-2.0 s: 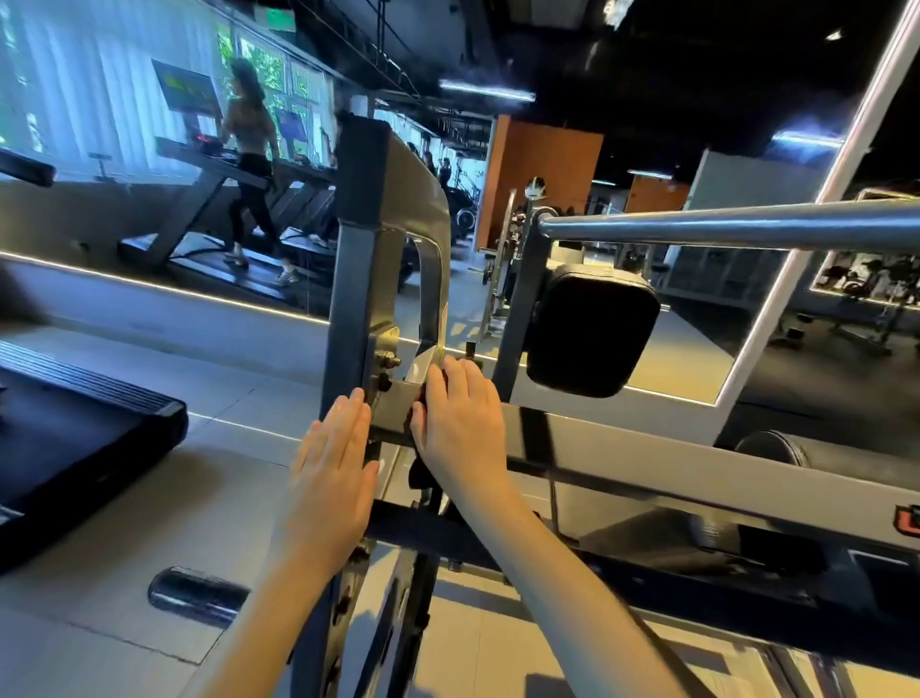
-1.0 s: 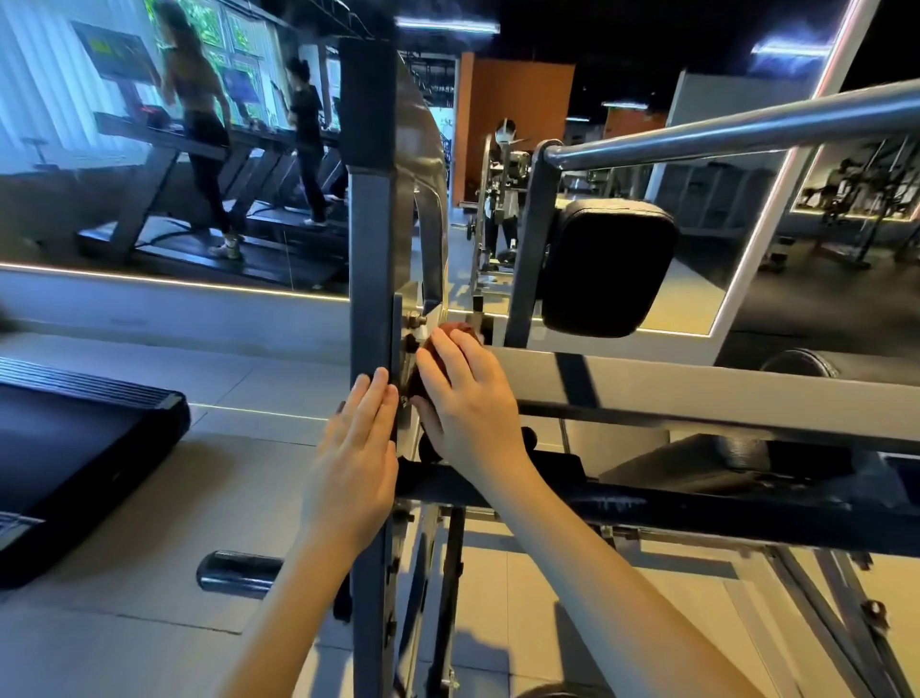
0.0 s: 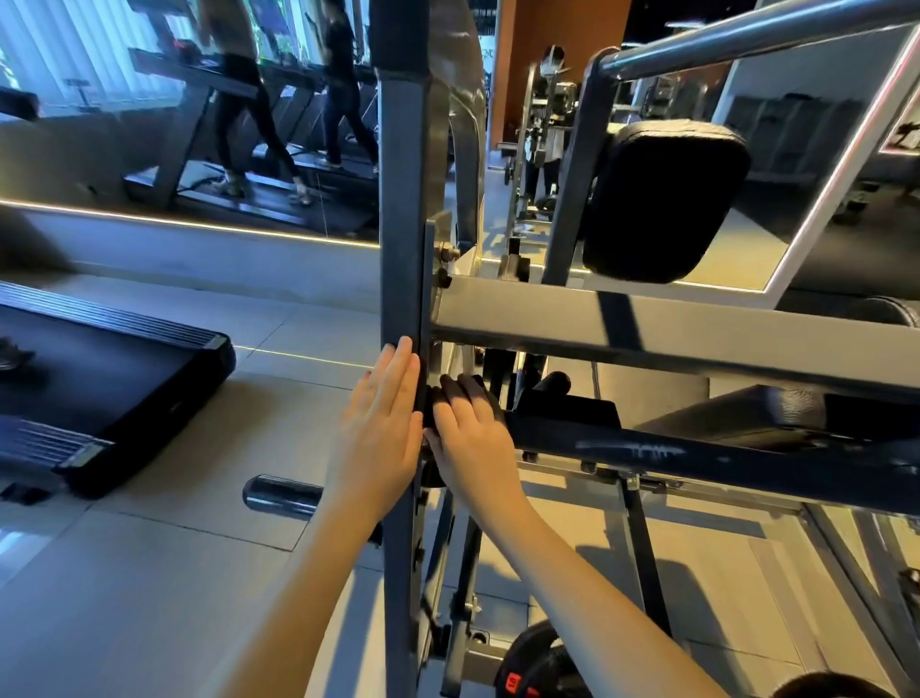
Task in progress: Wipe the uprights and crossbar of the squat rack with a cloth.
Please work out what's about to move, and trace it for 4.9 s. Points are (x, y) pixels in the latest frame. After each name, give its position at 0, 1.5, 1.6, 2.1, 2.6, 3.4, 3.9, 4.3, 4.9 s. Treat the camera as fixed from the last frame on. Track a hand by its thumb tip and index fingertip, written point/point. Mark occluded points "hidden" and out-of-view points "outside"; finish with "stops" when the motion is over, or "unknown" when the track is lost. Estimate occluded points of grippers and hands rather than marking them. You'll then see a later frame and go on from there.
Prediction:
dark maroon cloth: (448, 391) (591, 446) (589, 446) (596, 449) (608, 454) (673, 467) (690, 472) (705, 482) (834, 496)
left hand: (414, 411)/(409, 350) (487, 464)/(486, 422) (491, 468)/(488, 425) (504, 466)/(500, 423) (536, 476)/(534, 426) (617, 497)/(618, 447) (604, 502)/(614, 447) (626, 514)/(633, 449) (658, 540)/(664, 474)
right hand: (426, 434)/(437, 416) (582, 474)/(590, 422) (576, 468)/(600, 418) (585, 459)/(606, 428) (593, 450)/(615, 423) (675, 457)/(680, 435) (688, 466)/(685, 437) (712, 482)/(711, 447) (849, 495)/(860, 463)

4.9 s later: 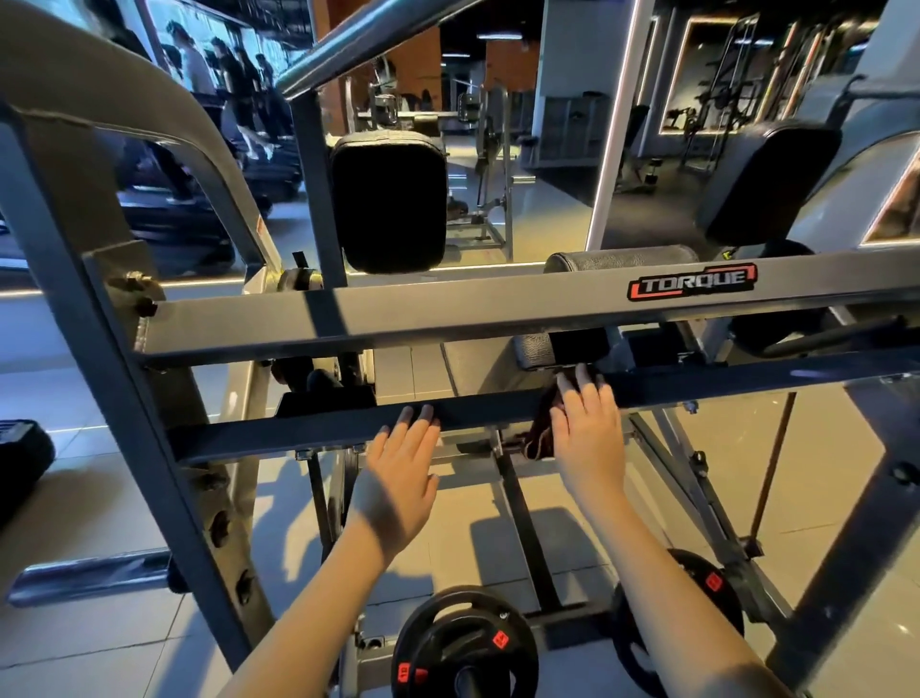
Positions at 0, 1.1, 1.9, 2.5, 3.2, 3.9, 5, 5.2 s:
dark maroon cloth: (552, 413) (573, 424) (633, 423) (678, 401) (734, 398) (743, 398) (772, 390) (814, 381)
left hand: (431, 492)/(427, 435) (528, 450)/(532, 395) (592, 439)/(589, 385) (617, 440)/(627, 383) (654, 480)/(654, 411) (679, 463)/(679, 403) (718, 449)/(719, 390) (733, 438)/(734, 383)
right hand: (558, 410)/(565, 383) (583, 433)/(584, 391) (647, 428)/(649, 392) (692, 396)/(696, 384) (751, 383)/(748, 376) (752, 383)/(744, 365) (779, 380)/(773, 364) (831, 367)/(824, 357)

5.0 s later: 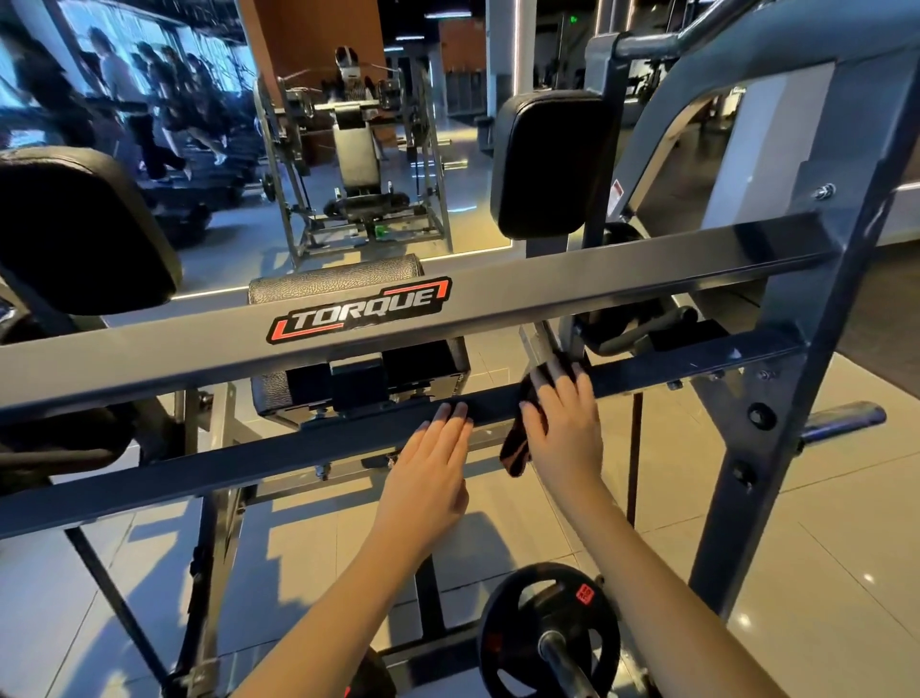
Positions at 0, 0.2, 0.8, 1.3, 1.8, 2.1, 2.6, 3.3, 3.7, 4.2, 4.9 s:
dark maroon cloth: (529, 414) (584, 397) (545, 412) (571, 416) (612, 400) (587, 413) (635, 398) (643, 397) (656, 391) (690, 376) (706, 380)
left hand: (459, 493)/(461, 422) (477, 477)/(479, 412) (498, 489)/(491, 421) (501, 475)/(503, 407) (517, 462)/(504, 406) (535, 452)/(518, 397) (574, 429)/(558, 375) (598, 424)/(578, 372) (609, 420)/(592, 367) (636, 412)/(617, 363) (659, 409)/(640, 355)
right hand: (532, 403)/(535, 383) (595, 381)/(597, 367) (556, 400)/(554, 381) (581, 394)/(585, 367) (624, 374)/(631, 352) (598, 396)/(600, 363) (654, 378)/(653, 351) (657, 377)/(655, 349) (671, 374)/(671, 341) (711, 358)/(711, 331) (718, 362)/(717, 335)

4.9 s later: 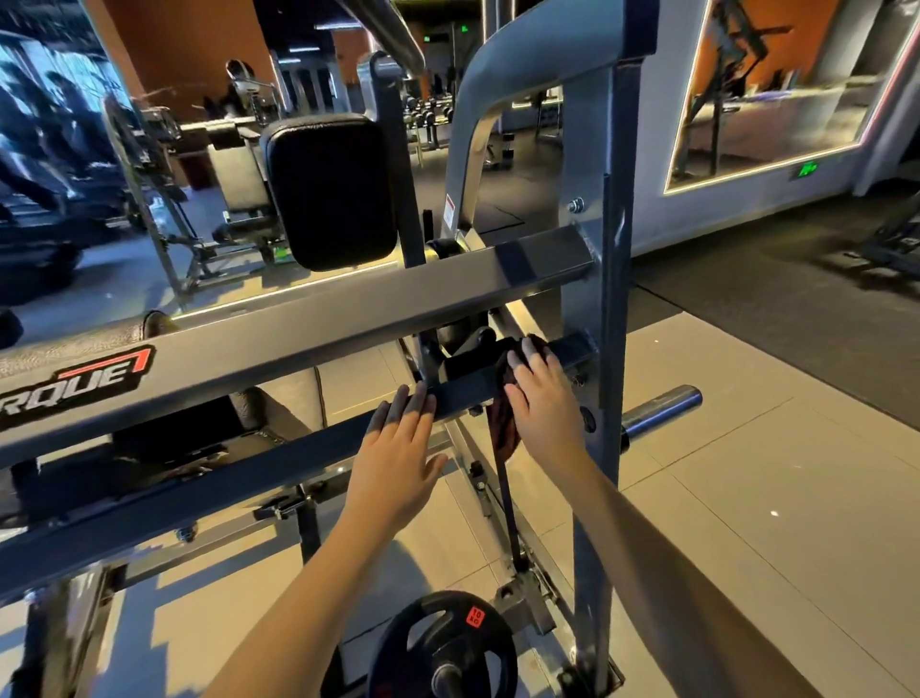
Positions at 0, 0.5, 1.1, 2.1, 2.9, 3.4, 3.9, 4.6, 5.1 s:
dark maroon cloth: (507, 400) (532, 382) (527, 395) (561, 375) (596, 374) (609, 307) (609, 225) (612, 238) (617, 185)
left hand: (449, 443)/(430, 387) (459, 442)/(447, 386) (463, 444)/(446, 385) (489, 422)/(458, 381) (534, 422)/(508, 390) (589, 301)/(559, 271) (587, 272)/(551, 242) (589, 241)/(562, 202) (612, 228)/(588, 186)
right hand: (513, 381)/(515, 353) (536, 362)/(546, 336) (528, 378)/(536, 351) (558, 351)/(554, 332) (605, 351)/(602, 332) (608, 306)/(613, 275) (608, 215)/(621, 176) (609, 229)/(615, 190) (616, 172)/(625, 128)

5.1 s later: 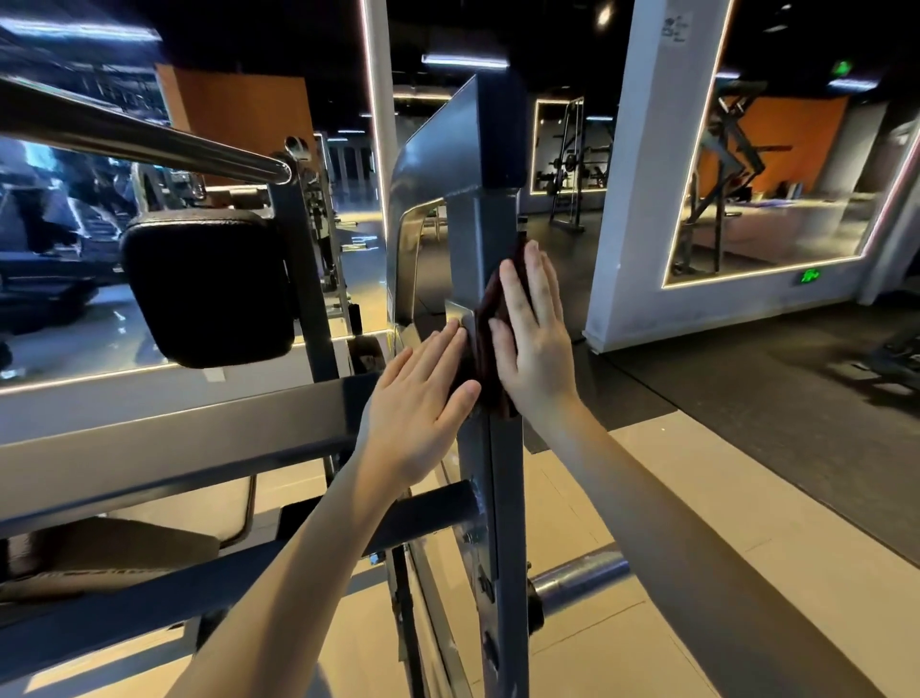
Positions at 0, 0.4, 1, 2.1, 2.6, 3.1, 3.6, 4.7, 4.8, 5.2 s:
dark maroon cloth: (499, 319) (493, 322) (499, 320) (499, 412) (500, 441) (498, 452) (493, 444) (490, 549) (489, 556) (496, 585)
left hand: (474, 377)/(464, 318) (471, 374)/(462, 318) (477, 378)/(464, 328) (460, 413)/(436, 372) (456, 424)/(437, 376) (452, 463)/(432, 415) (445, 542)/(427, 480) (449, 547)/(432, 491) (449, 555)/(434, 498) (459, 610)/(441, 552)
right hand: (497, 305)/(508, 258) (488, 309)/(492, 263) (497, 310)/(510, 262) (497, 405)/(509, 362) (497, 435)/(513, 388) (497, 446)/(513, 400) (495, 432)/(516, 387) (484, 554)/(502, 518) (483, 563)/(499, 525) (491, 590)/(496, 553)

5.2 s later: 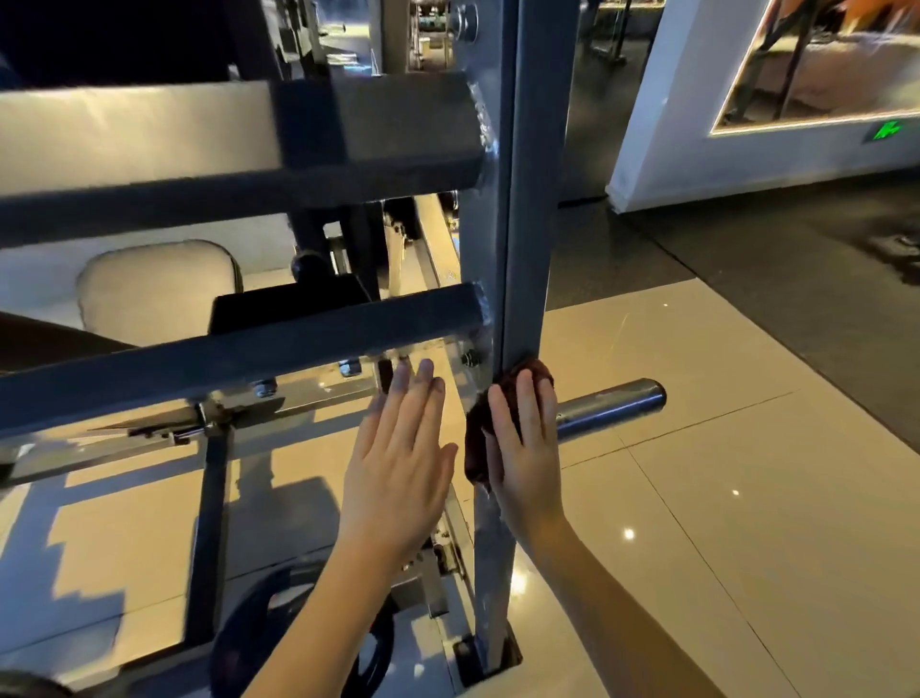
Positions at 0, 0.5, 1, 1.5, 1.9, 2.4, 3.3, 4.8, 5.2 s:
dark maroon cloth: (496, 413) (520, 443) (537, 431) (558, 439) (559, 429) (561, 438) (579, 420) (563, 436) (571, 421)
left hand: (451, 434)/(432, 374) (491, 457)/(515, 466) (529, 469)/(500, 411) (540, 470)/(518, 414) (530, 470)/(518, 414) (532, 436)/(539, 389) (534, 437)/(548, 387) (521, 452)/(544, 408) (505, 474)/(530, 421)
right hand: (490, 418)/(498, 380) (515, 440)/(520, 404) (538, 422)/(534, 383) (553, 411)/(551, 392) (564, 405)/(558, 394) (570, 416)/(561, 406) (584, 414)/(581, 403) (566, 420)/(563, 404) (577, 415)/(575, 401)

